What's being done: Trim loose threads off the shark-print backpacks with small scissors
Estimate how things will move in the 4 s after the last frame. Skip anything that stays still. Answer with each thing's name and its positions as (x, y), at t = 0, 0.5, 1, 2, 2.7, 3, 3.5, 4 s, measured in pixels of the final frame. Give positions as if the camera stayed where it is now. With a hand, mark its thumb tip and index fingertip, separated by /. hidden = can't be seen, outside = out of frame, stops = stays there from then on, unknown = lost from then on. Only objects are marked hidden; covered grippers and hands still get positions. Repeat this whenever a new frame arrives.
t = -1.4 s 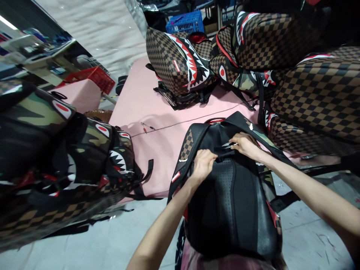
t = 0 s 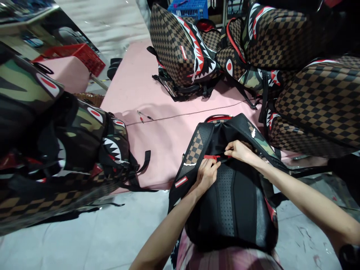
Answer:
left hand: (215, 166)/(221, 164) (214, 167)/(221, 164) (215, 167)/(221, 164) (220, 156)/(218, 156) (217, 148)/(215, 154) (220, 157)/(217, 157) (215, 153)/(214, 155) (214, 152)/(214, 154)
right hand: (226, 155)/(226, 154) (226, 157)/(226, 157) (226, 157)/(225, 156) (233, 159)/(232, 156) (232, 158)/(231, 157) (232, 158)/(231, 157) (230, 155)/(230, 155) (224, 153)/(225, 153)

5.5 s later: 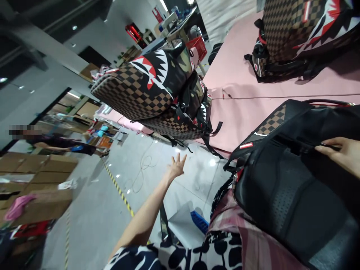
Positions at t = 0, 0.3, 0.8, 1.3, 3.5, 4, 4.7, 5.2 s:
checkered and camo shark-print backpack: (301, 184) (304, 188) (304, 188) (306, 179) (299, 181) outside (266, 183) (281, 190)
small dark thread scissors: hidden (331, 150) (321, 181) (323, 142) outside hidden outside (301, 148)
left hand: (192, 162)/(191, 157) (273, 165)/(282, 163) (284, 158)/(297, 160) (290, 123)/(294, 113) unknown
right hand: (317, 146)/(322, 146) (320, 149)/(325, 148) (341, 182)/(317, 171) (335, 143)/(320, 139) outside unknown

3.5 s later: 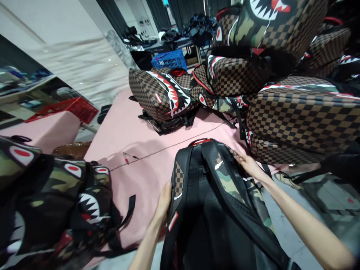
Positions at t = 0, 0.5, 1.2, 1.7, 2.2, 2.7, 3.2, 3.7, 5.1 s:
checkered and camo shark-print backpack: (217, 214) (208, 256) outside outside outside outside outside outside outside
small dark thread scissors: (238, 156) (278, 173) (212, 204) (181, 216) (170, 252) (170, 246) (170, 239) (170, 232) (139, 240)
right hand: (238, 158)/(234, 151) (254, 181)/(235, 168) (199, 218)/(194, 209) (170, 231)/(164, 225) (163, 247)/(149, 239) outside/(149, 260) (125, 269)/(148, 253) (150, 255)/(167, 247) (137, 244)/(142, 232)

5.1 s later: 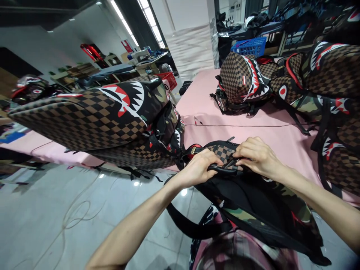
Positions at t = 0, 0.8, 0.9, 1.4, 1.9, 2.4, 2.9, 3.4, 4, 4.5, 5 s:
checkered and camo shark-print backpack: (247, 197) (244, 196) (244, 196) (240, 193) (241, 192) stops
right hand: (235, 162)/(236, 158) (232, 159)/(230, 157) stops

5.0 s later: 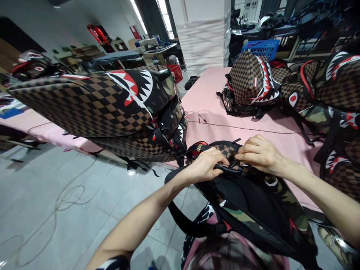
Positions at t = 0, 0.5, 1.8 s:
small dark thread scissors: (237, 163) (236, 163) (266, 146)
right hand: (241, 161)/(236, 159) (243, 162)/(237, 158) (248, 148)/(242, 141)

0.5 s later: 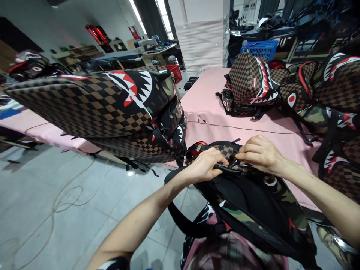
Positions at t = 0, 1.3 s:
small dark thread scissors: (236, 163) (266, 146)
right hand: (243, 162)/(237, 158) (248, 148)/(242, 141)

